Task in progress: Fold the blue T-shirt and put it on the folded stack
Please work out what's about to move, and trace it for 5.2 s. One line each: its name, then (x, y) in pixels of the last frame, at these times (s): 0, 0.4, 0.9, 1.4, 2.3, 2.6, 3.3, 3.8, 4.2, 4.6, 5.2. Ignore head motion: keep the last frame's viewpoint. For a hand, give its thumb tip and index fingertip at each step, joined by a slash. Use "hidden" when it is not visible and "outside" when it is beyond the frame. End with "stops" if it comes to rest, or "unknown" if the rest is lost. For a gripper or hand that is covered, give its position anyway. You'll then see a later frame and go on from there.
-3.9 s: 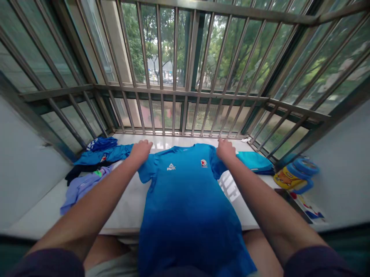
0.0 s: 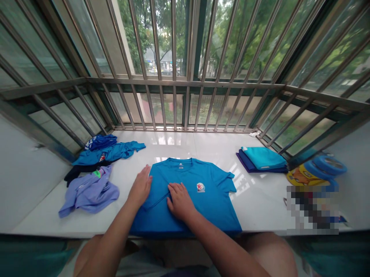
blue T-shirt with white logos: (186, 196) (179, 199) (180, 198) (177, 198) (183, 199) (179, 199) (179, 205) (178, 208) (181, 197) (181, 205) (182, 207)
left hand: (151, 178)/(150, 168) (155, 190)/(155, 177) (204, 173)/(208, 173) (210, 167)/(204, 170) (190, 161)/(193, 157) (152, 165)/(154, 162) (141, 185)/(142, 186) (149, 186)/(152, 180) (153, 159)/(152, 159) (141, 204)/(146, 201) (151, 184)/(154, 175)
right hand: (167, 199)/(166, 186) (208, 183)/(208, 175) (231, 180)/(229, 181) (209, 209)/(206, 208) (216, 190)/(215, 191) (209, 167)/(208, 164) (220, 187)/(217, 188) (211, 187)/(207, 180) (212, 160)/(210, 159) (227, 206)/(216, 202) (216, 191)/(213, 181)

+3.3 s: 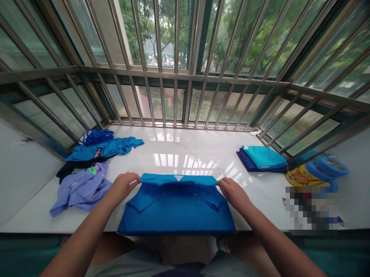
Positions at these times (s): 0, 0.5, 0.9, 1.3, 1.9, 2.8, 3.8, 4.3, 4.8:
blue T-shirt with white logos: (178, 204) (177, 206) (180, 196) (180, 204) (181, 206) (182, 205) (183, 208) (183, 192) (181, 215)
left hand: (139, 182)/(140, 184) (147, 183)/(150, 178) (151, 156)/(151, 156) (139, 202)/(144, 199) (150, 181)/(153, 173) (140, 187)/(146, 186) (148, 189)/(150, 180) (147, 180)/(146, 180) unknown
right hand: (220, 186)/(217, 187) (211, 186)/(207, 178) (213, 159)/(211, 157) (227, 206)/(216, 201) (216, 190)/(213, 180) (224, 184)/(218, 182) (215, 190)/(213, 180) (223, 182)/(220, 181) (223, 225)/(220, 224)

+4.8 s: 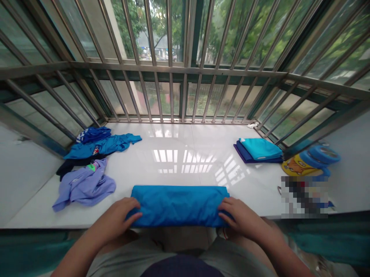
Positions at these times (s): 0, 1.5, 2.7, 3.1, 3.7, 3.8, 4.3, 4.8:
blue T-shirt with white logos: (180, 205) (181, 182) (179, 181) (181, 181) (186, 182) (185, 181) (185, 182) (188, 195)
right hand: (220, 213)/(217, 212) (217, 185)/(214, 181) (218, 176)/(223, 178) unknown

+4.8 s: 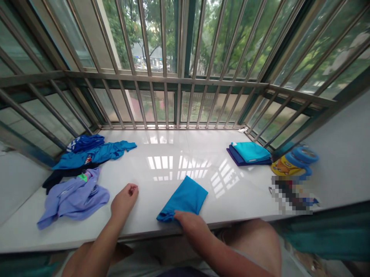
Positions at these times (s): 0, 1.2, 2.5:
blue T-shirt with white logos: (185, 200) (254, 145) (255, 150)
lavender garment: (74, 198) (74, 198) (132, 190)
left hand: (137, 187)/(136, 189) (157, 183)/(155, 189) (142, 208)/(150, 200)
right hand: (179, 222)/(172, 217) (269, 126)/(274, 125) (206, 198)/(204, 191)

